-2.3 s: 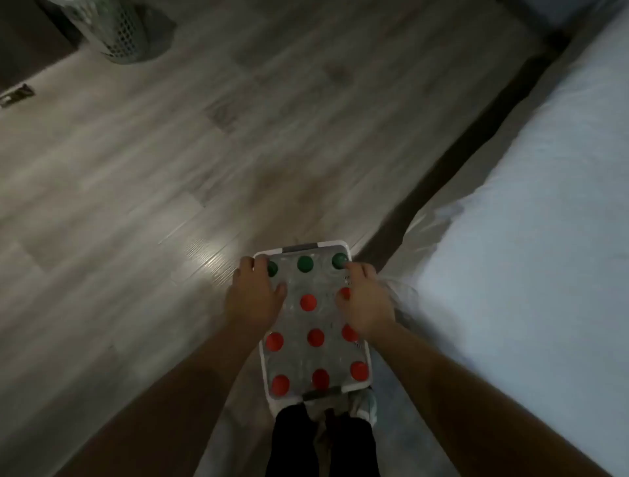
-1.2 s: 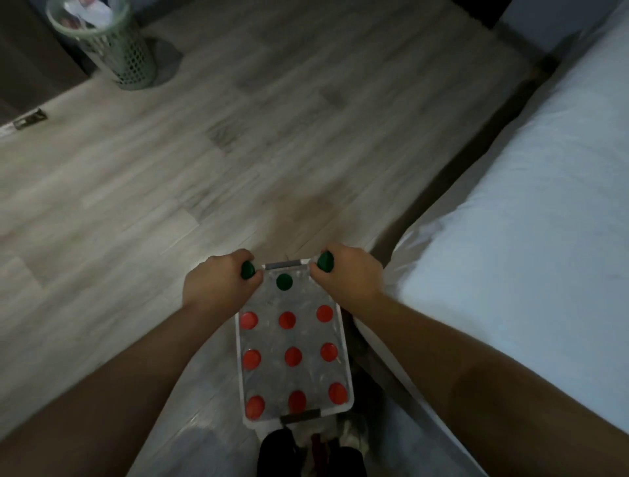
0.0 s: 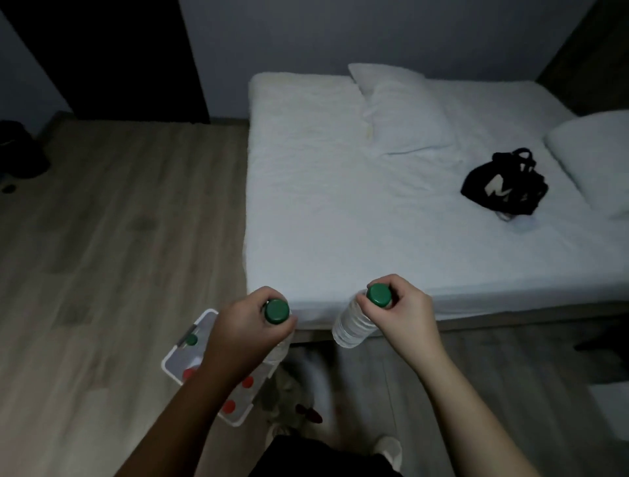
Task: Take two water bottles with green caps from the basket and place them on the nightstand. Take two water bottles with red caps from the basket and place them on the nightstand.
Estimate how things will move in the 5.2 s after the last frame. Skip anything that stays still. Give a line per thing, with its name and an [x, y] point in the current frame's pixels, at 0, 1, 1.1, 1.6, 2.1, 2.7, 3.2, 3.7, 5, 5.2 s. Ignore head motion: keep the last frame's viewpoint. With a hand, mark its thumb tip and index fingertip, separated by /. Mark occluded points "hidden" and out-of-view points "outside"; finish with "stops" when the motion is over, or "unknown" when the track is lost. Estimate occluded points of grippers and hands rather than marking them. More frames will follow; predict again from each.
green-capped water bottle: [278, 334] outside outside outside outside outside outside outside outside outside
green-capped water bottle: [358, 318] outside outside outside outside outside outside outside outside outside
left hand: [294, 315]/[285, 314] outside outside outside outside outside outside outside outside outside
right hand: [361, 298]/[369, 294] outside outside outside outside outside outside outside outside outside

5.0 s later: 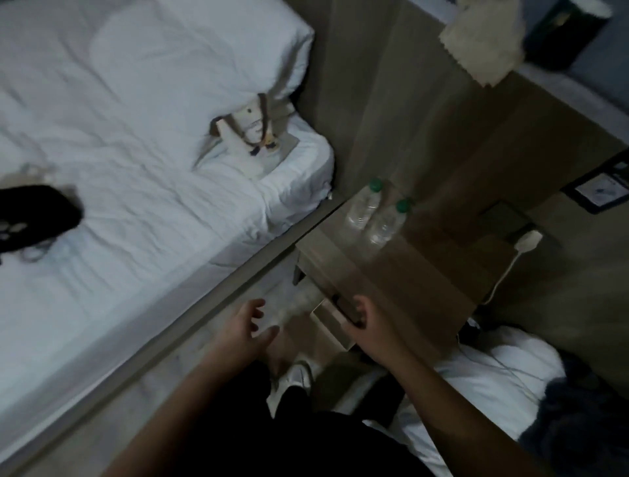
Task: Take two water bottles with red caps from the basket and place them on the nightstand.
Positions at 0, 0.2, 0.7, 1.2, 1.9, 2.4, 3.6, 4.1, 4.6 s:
left hand: [277, 327]/[266, 302] [228, 357]/[214, 333] outside outside outside outside outside outside unknown
right hand: [341, 323]/[352, 297] [303, 336]/[307, 304] [91, 461]/[103, 410] outside outside outside outside outside outside

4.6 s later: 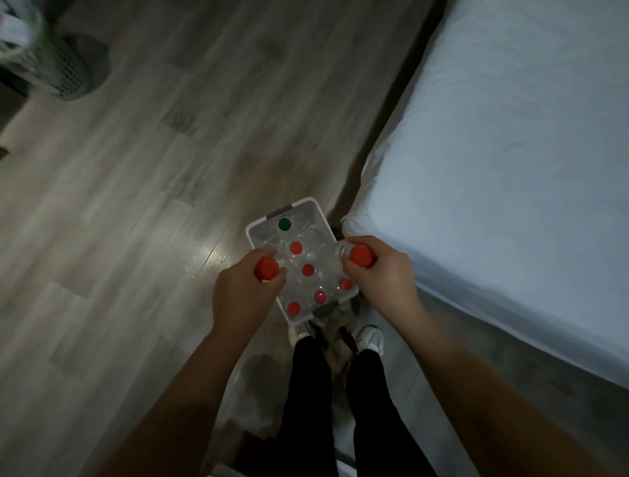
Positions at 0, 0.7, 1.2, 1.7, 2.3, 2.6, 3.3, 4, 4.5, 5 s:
red-capped water bottle: [269, 269] [483, 415] outside outside outside outside outside outside outside outside
red-capped water bottle: [352, 253] [576, 461] outside outside outside outside outside outside outside outside
left hand: [285, 268]/[273, 249] [518, 440]/[515, 411] outside outside outside outside outside outside outside outside
right hand: [344, 258]/[347, 239] [603, 475]/[617, 456] outside outside outside outside outside outside outside outside

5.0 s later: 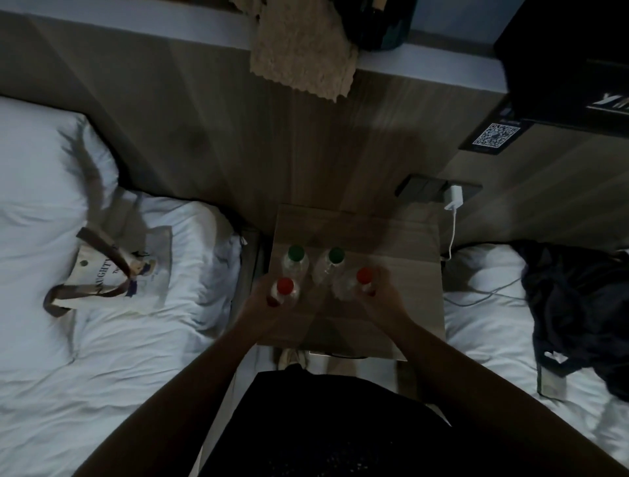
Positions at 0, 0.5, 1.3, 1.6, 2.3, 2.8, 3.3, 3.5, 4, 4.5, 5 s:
left hand: [292, 300]/[291, 279] [319, 400]/[297, 375] outside outside unknown
right hand: [349, 285]/[364, 270] [391, 367]/[385, 334] outside outside outside unknown

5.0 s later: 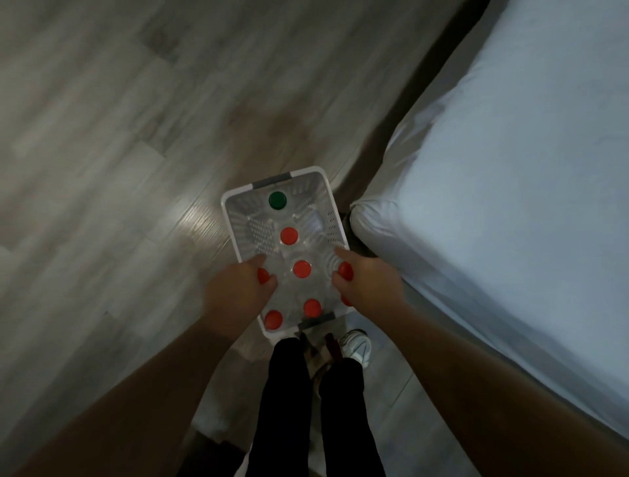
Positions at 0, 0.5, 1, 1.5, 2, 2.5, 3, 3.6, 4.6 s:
red-capped water bottle: [263, 275] outside hidden hidden hidden outside outside outside outside
red-capped water bottle: [341, 269] outside hidden hidden outside outside outside outside outside
left hand: [273, 269]/[270, 261] outside/[491, 467] unknown
right hand: [334, 270]/[333, 248] outside unknown

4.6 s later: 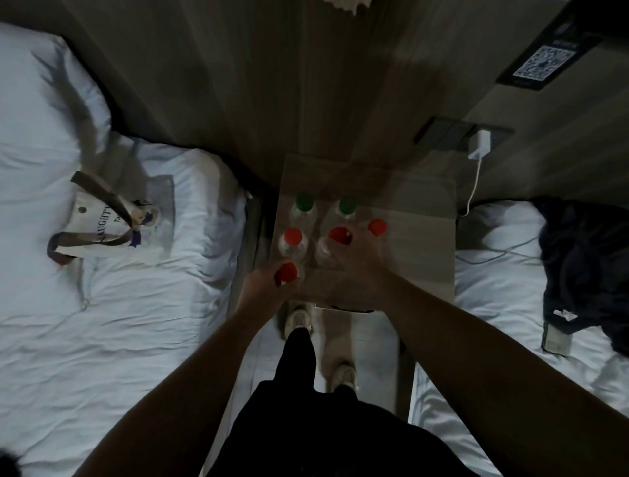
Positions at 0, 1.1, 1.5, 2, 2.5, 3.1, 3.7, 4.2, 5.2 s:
left hand: [302, 279]/[299, 271] [309, 295]/[290, 267] [315, 373]/[290, 336] outside outside outside outside outside outside
right hand: [326, 240]/[332, 234] [344, 266]/[350, 255] [394, 331]/[392, 306] [431, 429]/[419, 407] outside outside outside outside outside

